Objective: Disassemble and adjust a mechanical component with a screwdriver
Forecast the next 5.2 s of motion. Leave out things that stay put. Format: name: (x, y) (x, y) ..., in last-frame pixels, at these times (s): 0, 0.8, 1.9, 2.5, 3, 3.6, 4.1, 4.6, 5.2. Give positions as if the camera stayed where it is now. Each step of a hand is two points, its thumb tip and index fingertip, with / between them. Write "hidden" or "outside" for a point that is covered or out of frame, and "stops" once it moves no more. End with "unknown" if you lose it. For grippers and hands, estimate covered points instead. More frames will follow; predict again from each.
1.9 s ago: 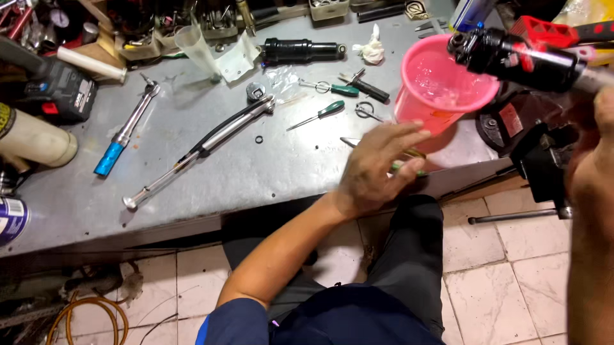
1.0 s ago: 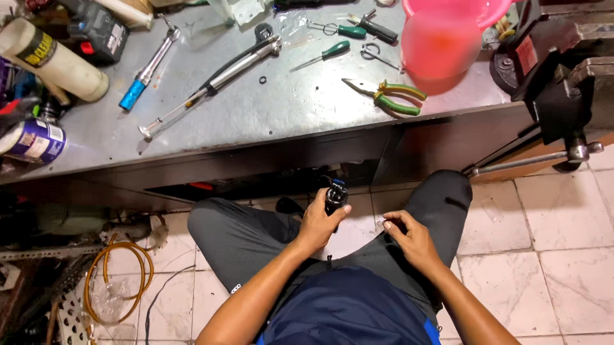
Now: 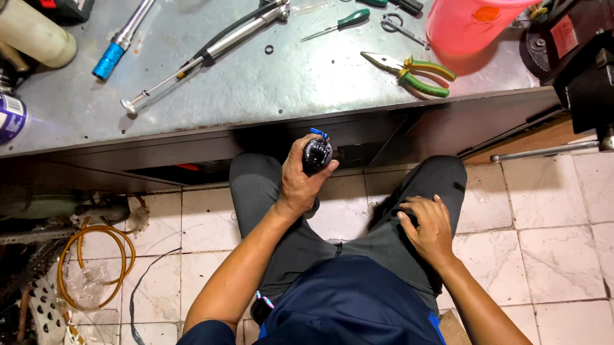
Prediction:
right hand: (398, 213)/(402, 207) (389, 187)/(391, 180) (397, 188)/(398, 183) stops

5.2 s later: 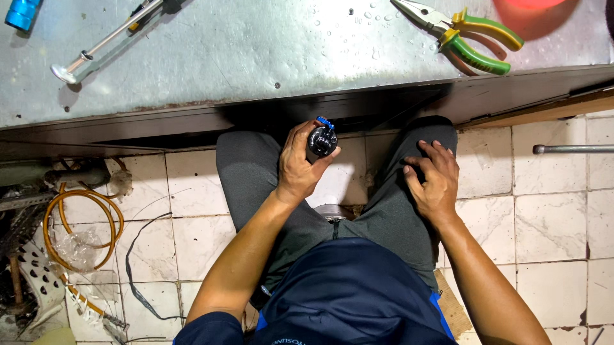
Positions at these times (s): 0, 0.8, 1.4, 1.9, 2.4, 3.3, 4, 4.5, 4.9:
left hand: (338, 150)/(318, 124) (338, 151)/(319, 125) (338, 158)/(326, 130) (315, 157)/(323, 129) (317, 161)/(322, 132) stops
right hand: (405, 166)/(407, 161) (405, 167)/(407, 161) (343, 143)/(342, 133) (333, 144)/(329, 138) stops

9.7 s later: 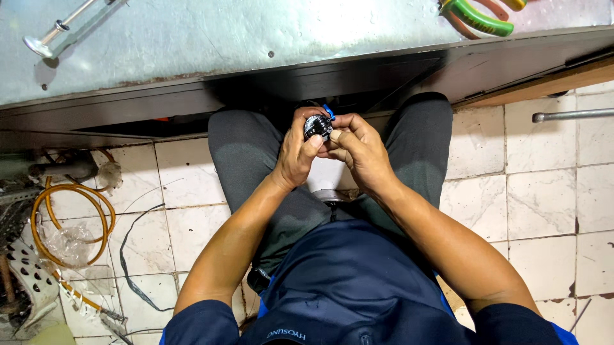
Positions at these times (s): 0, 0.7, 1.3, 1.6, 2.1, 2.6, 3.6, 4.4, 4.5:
black bicycle shock absorber with blue lever: (318, 128) (317, 127) (319, 128) (316, 126) (302, 60) outside outside stops
left hand: (318, 139)/(322, 113) (318, 139)/(322, 113) (322, 141)/(323, 113) (315, 136)/(320, 114) (345, 81)/(314, 20) outside outside stops
right hand: (332, 134)/(326, 122) (332, 131)/(327, 122) (333, 130)/(328, 122) (344, 134)/(339, 123) (390, 131)/(390, 123) (381, 131)/(384, 126) (377, 132)/(384, 133) stops

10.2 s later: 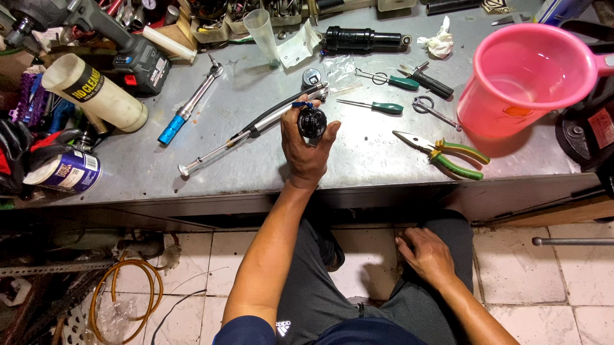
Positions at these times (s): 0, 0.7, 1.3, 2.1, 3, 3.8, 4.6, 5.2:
black bicycle shock absorber with blue lever: (312, 123) (308, 157) (350, 242) (333, 204) (322, 159) (322, 167) stops
thin green-handled screwdriver: (372, 105) (372, 105) (372, 105) (372, 105) (380, 108) (388, 149) (370, 161) (378, 149)
left hand: (337, 122)/(304, 103) (345, 160)/(311, 135) (362, 237)/(347, 217) (343, 193)/(330, 176) (327, 142)/(319, 131) (318, 146)/(325, 136) (321, 142)/(323, 135) (323, 140)/(323, 137)
right hand: (398, 241)/(408, 244) (395, 243)/(402, 235) (371, 234)/(369, 227) (379, 191)/(380, 184) (390, 117)/(379, 104) (367, 149)/(362, 144) (344, 151)/(341, 144) (351, 143)/(346, 137)

